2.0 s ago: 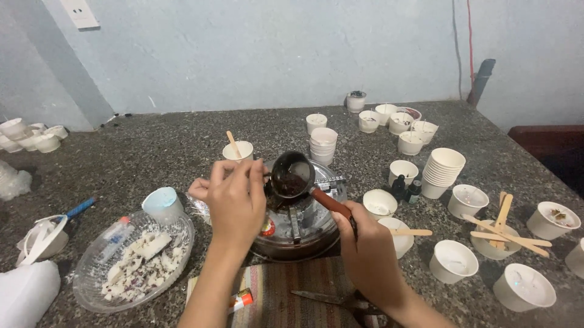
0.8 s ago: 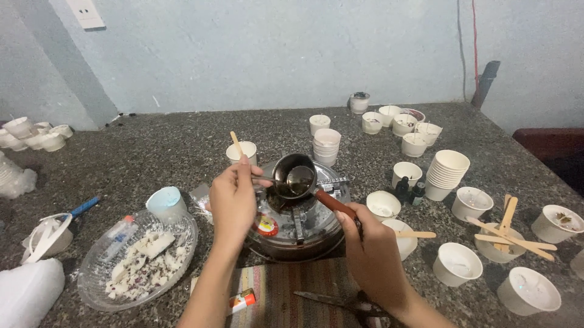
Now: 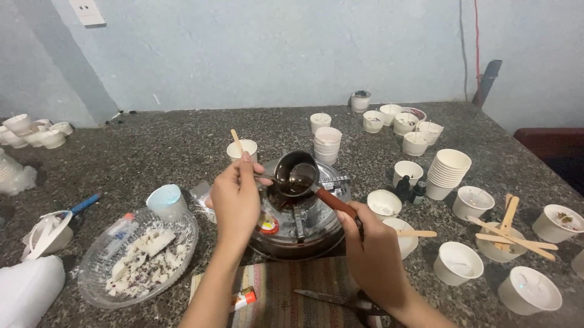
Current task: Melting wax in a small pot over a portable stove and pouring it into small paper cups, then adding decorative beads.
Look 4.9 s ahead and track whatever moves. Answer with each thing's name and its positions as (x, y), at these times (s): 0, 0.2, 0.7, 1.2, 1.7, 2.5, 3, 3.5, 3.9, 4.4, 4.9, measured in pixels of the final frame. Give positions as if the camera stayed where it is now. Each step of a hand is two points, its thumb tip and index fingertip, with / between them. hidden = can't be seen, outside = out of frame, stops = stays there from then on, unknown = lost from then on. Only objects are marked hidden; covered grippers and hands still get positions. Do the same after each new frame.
small metal pot with wooden handle: (297, 175) (296, 176) (297, 176) (298, 176) (300, 173) (303, 171) (318, 163) (336, 156) (334, 154) (331, 156) (329, 159)
metal spoon: (273, 178) (275, 171) (273, 179) (275, 166) (276, 175) (278, 172) (308, 166) stops
black-handled scissors: (343, 302) (343, 302) (343, 302) (343, 302) (343, 302) (343, 302) (343, 302) (327, 297) (330, 274) (292, 318) outside
left hand: (247, 155)/(266, 170) (241, 154)/(262, 164) (255, 158)/(271, 176) (249, 157)/(266, 164) (251, 156)/(268, 167) (259, 156)/(267, 157) (301, 201)/(309, 203) (423, 313)/(416, 315) (320, 270)/(346, 255) outside/(280, 319) outside
right hand: (342, 215)/(337, 208) (342, 215)/(335, 211) (342, 216)/(338, 211) (344, 215)/(337, 207) (347, 213)/(339, 206) (350, 208)/(338, 207) (368, 194)/(354, 209) (388, 185)/(372, 191) (385, 183)/(370, 191) (385, 183)/(369, 189) (381, 184)/(366, 194)

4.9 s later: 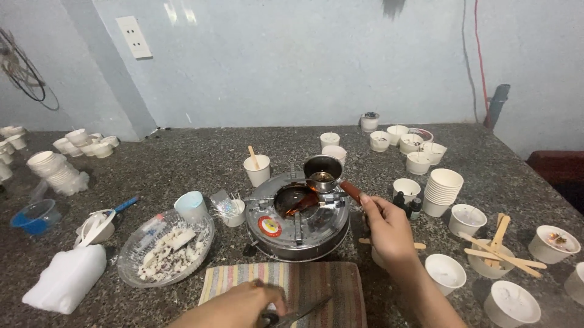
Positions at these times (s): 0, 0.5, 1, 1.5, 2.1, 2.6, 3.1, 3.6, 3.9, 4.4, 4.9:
small metal pot with wooden handle: (322, 173) (333, 166) (332, 167) (332, 167) (332, 168) (335, 166) (316, 177) (294, 191) stops
metal spoon: (302, 179) (302, 179) (302, 179) (302, 179) (302, 179) (302, 179) (302, 179) (302, 179) (276, 198) (285, 185) (281, 186)
black-handled scissors: (290, 318) (269, 204) (269, 202) (272, 202) (265, 202) (265, 211) (299, 298) (294, 286) stops
left hand: outside/(283, 316) (255, 227)/(257, 210) (264, 213)/(249, 203) (254, 199)/(249, 197) (249, 208)/(256, 202) (250, 226)/(260, 224) (309, 312)/(322, 286) (283, 253)/(264, 250) (275, 207)/(272, 200) (278, 165)/(289, 183) (276, 172)/(285, 190)
right hand: (365, 196)/(354, 205) (374, 191)/(363, 203) (374, 193)/(362, 200) (373, 192)/(361, 203) (374, 193)/(362, 201) (377, 191)/(365, 203) (357, 203)/(346, 211) (334, 219)/(324, 220) (330, 219)/(322, 221) (330, 225)/(326, 215) (331, 227)/(336, 207)

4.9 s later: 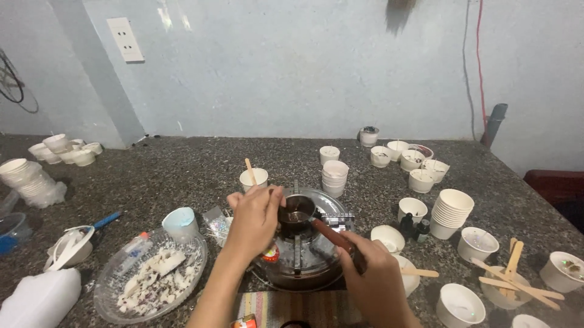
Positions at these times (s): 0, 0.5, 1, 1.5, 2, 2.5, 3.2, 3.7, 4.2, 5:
left hand: (281, 190)/(289, 210) (282, 193)/(293, 207) (280, 194)/(289, 214) (277, 192)/(285, 203) (286, 195)/(295, 205) (290, 198)/(297, 204) (285, 196)/(294, 210) (273, 189)/(282, 208) (257, 189)/(257, 192) (252, 184)/(242, 177)
right hand: (339, 252)/(344, 229) (340, 255)/(343, 230) (341, 256)/(343, 231) (344, 256)/(345, 231) (343, 257)/(342, 231) (342, 257)/(340, 232) (340, 256)/(343, 239) (344, 256)/(346, 242) (337, 267)/(344, 254) (310, 285)/(303, 263)

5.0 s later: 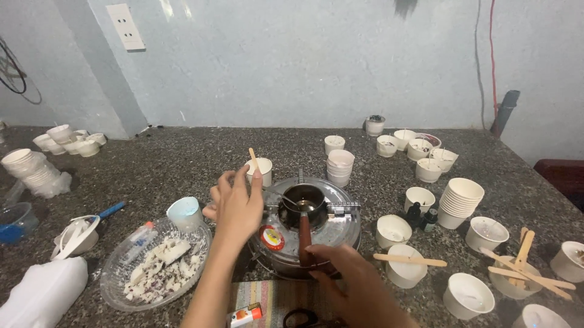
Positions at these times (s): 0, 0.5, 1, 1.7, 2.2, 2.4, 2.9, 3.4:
white paper cup with wick: (406, 267) (406, 267) (406, 267) (406, 267) (406, 267) (407, 275) (398, 279) (397, 288)
wooden craft stick: (410, 260) (410, 260) (410, 260) (410, 260) (410, 260) (409, 272) (395, 274) (396, 281)
left hand: (257, 172)/(247, 165) (250, 166)/(253, 164) (248, 172)/(264, 177) (245, 170)/(262, 173) stops
right hand: (316, 273)/(309, 252) (410, 194)/(408, 190) (469, 197)/(464, 204) (479, 237)/(444, 211) (418, 278)/(412, 247) (406, 293)/(406, 257) (398, 301)/(388, 248) (401, 304)/(377, 243)

